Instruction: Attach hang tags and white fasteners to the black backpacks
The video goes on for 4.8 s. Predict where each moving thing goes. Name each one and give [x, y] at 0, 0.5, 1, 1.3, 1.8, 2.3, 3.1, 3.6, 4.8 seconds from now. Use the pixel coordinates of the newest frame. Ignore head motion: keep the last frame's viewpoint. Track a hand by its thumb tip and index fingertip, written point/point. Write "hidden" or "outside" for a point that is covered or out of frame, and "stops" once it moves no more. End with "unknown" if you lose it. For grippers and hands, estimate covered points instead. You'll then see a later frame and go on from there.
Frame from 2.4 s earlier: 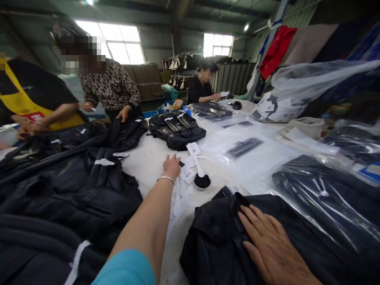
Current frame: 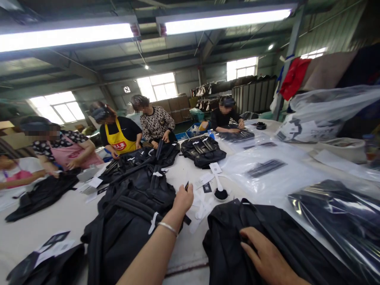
black and white hang tag set: hidden [207, 183] [200, 171] [206, 184] [215, 274] outside hidden outside [263, 254]
left hand: [191, 186]/[186, 190] [206, 185]/[204, 181] [198, 174]/[197, 175] [199, 186]/[201, 190] outside unknown
right hand: [245, 242]/[240, 235] [244, 236]/[237, 229] [244, 235]/[237, 229] [241, 221]/[239, 205] outside outside outside outside/[252, 272] [255, 211]/[255, 217]

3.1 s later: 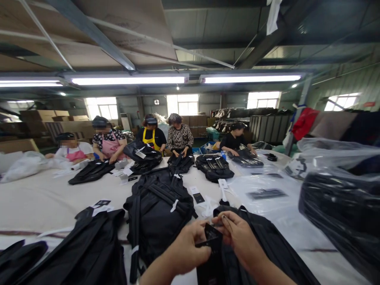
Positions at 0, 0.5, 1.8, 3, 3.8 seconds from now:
black and white hang tag set: [211, 241] [242, 254] [247, 237] [245, 218] [244, 230]
left hand: [211, 255]/[208, 254] [242, 264]/[238, 250] [249, 203]/[249, 206] [245, 198]/[243, 205] [240, 212]/[239, 216]
right hand: [221, 214]/[218, 220] [238, 221]/[235, 217] [248, 212]/[247, 216] [245, 211]/[243, 212] [242, 221]/[240, 223]

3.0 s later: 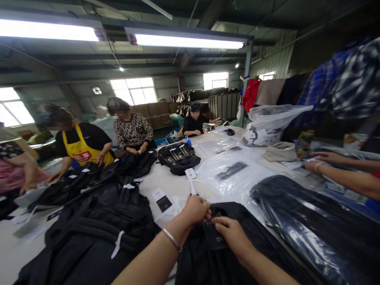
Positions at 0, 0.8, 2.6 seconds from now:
black and white hang tag set: [216, 234] [217, 255] [223, 224]
left hand: [212, 202]/[211, 213] [208, 228]/[208, 233] [217, 224]/[216, 228]
right hand: [215, 223]/[212, 223] [213, 239]/[211, 242] [228, 209]/[226, 208]

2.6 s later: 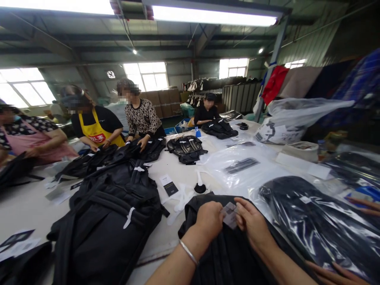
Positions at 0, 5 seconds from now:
black and white hang tag set: [230, 215] [172, 262]
right hand: [238, 202]/[235, 201] outside

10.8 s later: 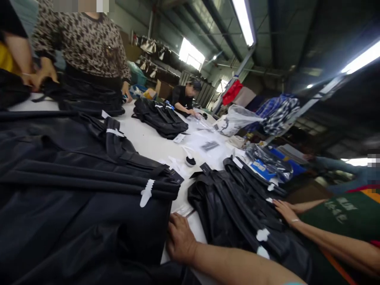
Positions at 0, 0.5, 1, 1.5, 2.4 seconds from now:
right hand: [168, 242]/[162, 221] [172, 243]/[168, 224] [222, 260]/[205, 261] unknown

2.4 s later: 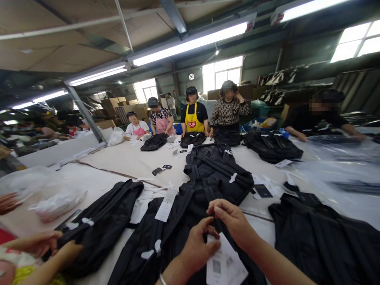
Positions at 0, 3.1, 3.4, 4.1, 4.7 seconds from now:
black backpack: [193, 234] [193, 234] [214, 184] [199, 198] [199, 198]
hang tag set with QR code: [223, 263] hidden hidden [199, 212] [199, 207]

